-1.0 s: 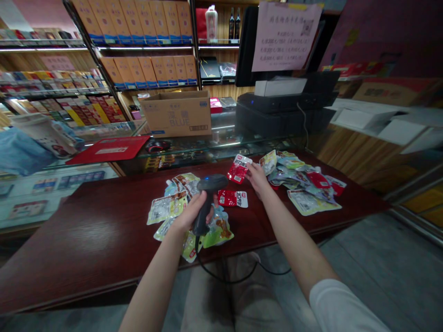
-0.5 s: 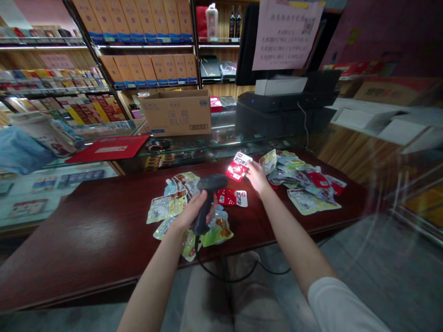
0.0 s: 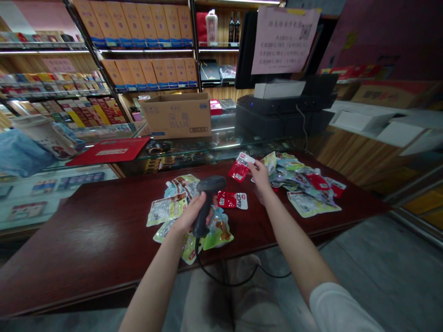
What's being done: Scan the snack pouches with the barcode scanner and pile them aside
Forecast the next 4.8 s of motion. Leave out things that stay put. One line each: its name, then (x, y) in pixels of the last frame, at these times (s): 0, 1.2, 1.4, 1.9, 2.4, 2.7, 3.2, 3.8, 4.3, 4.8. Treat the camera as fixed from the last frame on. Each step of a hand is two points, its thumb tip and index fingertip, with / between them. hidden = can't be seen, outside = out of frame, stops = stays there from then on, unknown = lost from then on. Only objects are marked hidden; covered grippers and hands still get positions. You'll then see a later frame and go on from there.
red snack pouch: (241, 167) (291, 165) (288, 164) stops
red snack pouch: (233, 200) (233, 200) (233, 200) (233, 200) (233, 200) (228, 201) (234, 198) (237, 172) (239, 173) (243, 170)
right hand: (248, 161)/(248, 161) (298, 158)/(298, 159) (293, 160)/(296, 161) (288, 161)/(289, 161) (236, 185)/(235, 181) (224, 203)/(226, 194) (236, 200)/(241, 194) (238, 172)/(243, 169) (240, 168)/(244, 167) (245, 165)/(247, 166)

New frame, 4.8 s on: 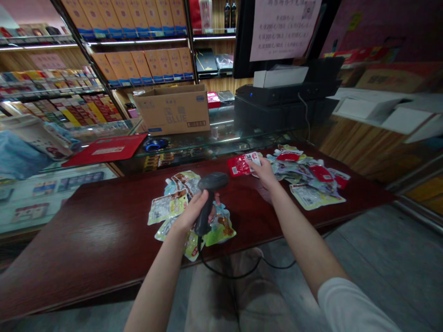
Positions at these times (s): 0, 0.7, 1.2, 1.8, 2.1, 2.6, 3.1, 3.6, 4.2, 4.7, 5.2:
black barcode scanner: (208, 196) (208, 195) (207, 195) (189, 185) (186, 184) (188, 187) (189, 187) (193, 188) (205, 192) stops
red snack pouch: (244, 164) (273, 158) (289, 154) stops
yellow snack pouch: (186, 180) (186, 180) (186, 180) (186, 180) (199, 185) (202, 185) (205, 184) (222, 161) (228, 156) stops
left hand: (209, 190)/(221, 196) (209, 189)/(221, 195) (207, 190)/(219, 193) (181, 179)/(198, 184) (179, 175)/(195, 183) (181, 178)/(197, 180) (183, 179)/(198, 182) (187, 179)/(201, 183) (202, 185)/(215, 188) (204, 186)/(214, 191) (205, 187)/(216, 190)

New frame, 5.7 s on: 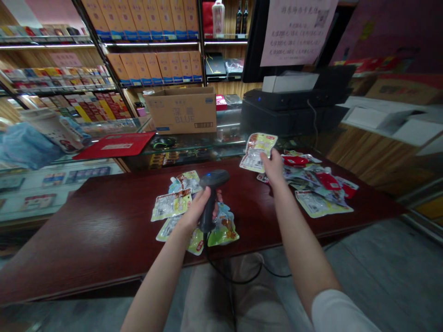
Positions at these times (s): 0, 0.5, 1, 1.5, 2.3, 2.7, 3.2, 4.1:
black barcode scanner: (211, 194) (211, 193) (211, 194) (212, 194) (206, 189) (187, 182) (185, 183) (204, 189)
yellow snack pouch: (258, 152) (304, 159) (300, 160) (296, 162) (301, 161) stops
yellow snack pouch: (190, 181) (190, 181) (190, 181) (190, 181) (190, 181) (197, 182) (196, 179) (230, 158)
left hand: (210, 186)/(222, 191) (210, 187)/(221, 193) (210, 187)/(220, 192) (210, 189)/(224, 193) (199, 186)/(216, 189) (179, 175)/(195, 181) (178, 171)/(193, 180) (200, 183)/(215, 185)
right hand: (260, 153)/(261, 149) (310, 155)/(314, 152) unknown

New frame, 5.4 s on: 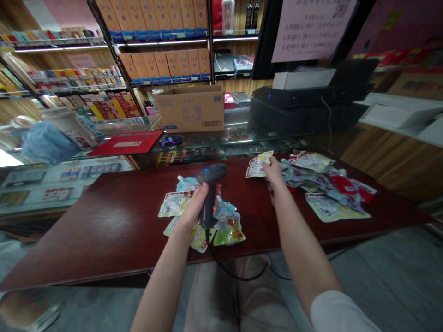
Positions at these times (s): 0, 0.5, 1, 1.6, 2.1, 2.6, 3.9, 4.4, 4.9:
black barcode scanner: (210, 188) (204, 185) (203, 187) (191, 206) (198, 210) (231, 195) (227, 196) (224, 194) (195, 192)
yellow snack pouch: (260, 165) (264, 169) (269, 177) (269, 177) (269, 177) (269, 177) hidden hidden hidden
blue and green spouted pouch: (228, 225) (228, 225) (228, 225) (224, 229) (233, 221) (260, 185) (267, 175) (264, 183) (276, 201)
left hand: (206, 182)/(222, 185) (197, 179)/(214, 183) (198, 178)/(214, 183) (182, 200)/(200, 201) (193, 202)/(207, 203) (232, 189)/(238, 194) (223, 189)/(236, 192) (219, 188)/(233, 191) (186, 186)/(206, 194)
right hand: (261, 162)/(263, 159) (258, 174)/(262, 166) (225, 202)/(227, 200) (227, 203)/(227, 203) (235, 188)/(237, 186) (261, 164)/(261, 166) (272, 158)/(271, 158) (257, 172)/(260, 162) unknown

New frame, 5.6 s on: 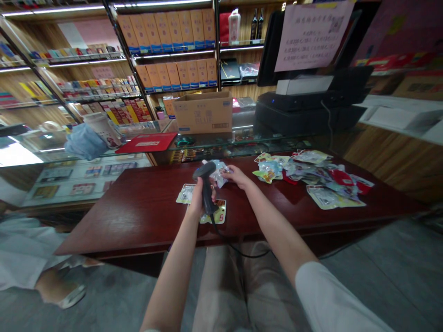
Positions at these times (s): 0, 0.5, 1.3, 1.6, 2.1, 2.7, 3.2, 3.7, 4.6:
black barcode scanner: (206, 183) (229, 182) (244, 187) (244, 187) (241, 185) (233, 186) (204, 184) (207, 186) (233, 190)
blue and purple spouted pouch: (217, 172) (258, 157) (267, 159) (265, 160) (274, 161) (274, 165) (285, 168) stops
yellow snack pouch: (189, 194) (189, 194) (189, 194) (189, 194) (189, 194) (189, 194) (189, 194) (217, 179) (263, 167)
left hand: (200, 174)/(213, 182) (227, 175)/(236, 181) (243, 180)/(249, 186) (243, 180)/(250, 186) (238, 179)/(248, 184) (229, 180)/(240, 184) (195, 178)/(212, 183) (200, 181)/(214, 187) (231, 185)/(240, 190)
right hand: (220, 176)/(224, 171) (256, 170)/(261, 162) (263, 171)/(268, 165) (262, 171)/(266, 165) (272, 167)/(281, 162) (271, 169)/(282, 162) (209, 191)/(216, 188) (219, 181)/(225, 171) (270, 160)/(270, 162)

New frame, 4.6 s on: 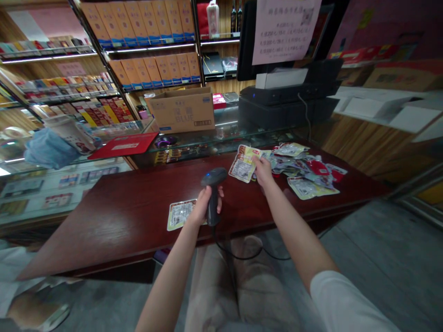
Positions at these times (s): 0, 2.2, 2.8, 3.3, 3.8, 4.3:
black barcode scanner: (213, 190) (186, 204) (205, 192) (188, 199) (177, 206) (183, 206)
yellow snack pouch: (185, 214) (199, 212) (213, 202) (206, 204) (205, 205) (223, 189)
left hand: (209, 186)/(222, 189) (178, 199)/(194, 202) (200, 184)/(213, 190) (179, 198)/(197, 196) (167, 206)/(188, 202) (173, 206)/(192, 201)
right hand: (252, 156)/(253, 158) (257, 163)/(262, 148) (252, 164)/(254, 158) (243, 171)/(242, 164) (211, 202)/(219, 197) (230, 182)/(235, 174)

